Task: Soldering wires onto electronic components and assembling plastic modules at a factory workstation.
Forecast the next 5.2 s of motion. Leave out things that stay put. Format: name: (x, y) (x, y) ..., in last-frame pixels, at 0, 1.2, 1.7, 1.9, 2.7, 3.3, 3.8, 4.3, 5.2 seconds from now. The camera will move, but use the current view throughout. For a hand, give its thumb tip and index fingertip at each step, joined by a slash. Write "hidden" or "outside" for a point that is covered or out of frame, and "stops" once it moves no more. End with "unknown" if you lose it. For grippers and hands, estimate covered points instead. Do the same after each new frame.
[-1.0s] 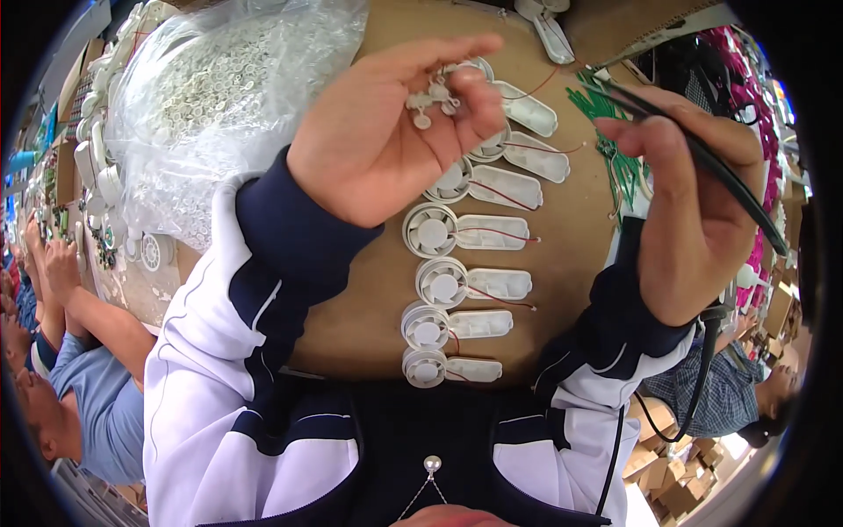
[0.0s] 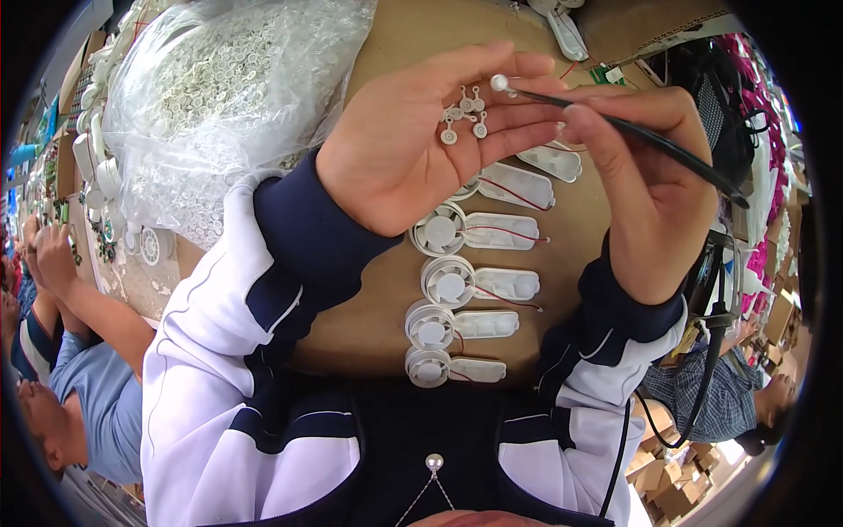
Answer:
black tweezers: (635, 130) (640, 113) (600, 90) (600, 93) (603, 94) (603, 94) (608, 94) (605, 93) (726, 131)
left hand: (486, 43)/(542, 62) (490, 32)/outside (470, 67)/(500, 62) (472, 73)/(502, 68) (478, 82)/(502, 81) (478, 81)/(503, 80) (473, 84)/(498, 85) (476, 84)/(500, 85) (466, 74)/(504, 55)
right hand: (559, 130)/(574, 106) (598, 113)/(601, 107) (556, 94)/(560, 91) (556, 95)/(561, 92) (559, 104)/(562, 96) (556, 98)/(556, 90) (564, 101)/(570, 95) (562, 102)/(568, 96) (672, 89)/(674, 77)

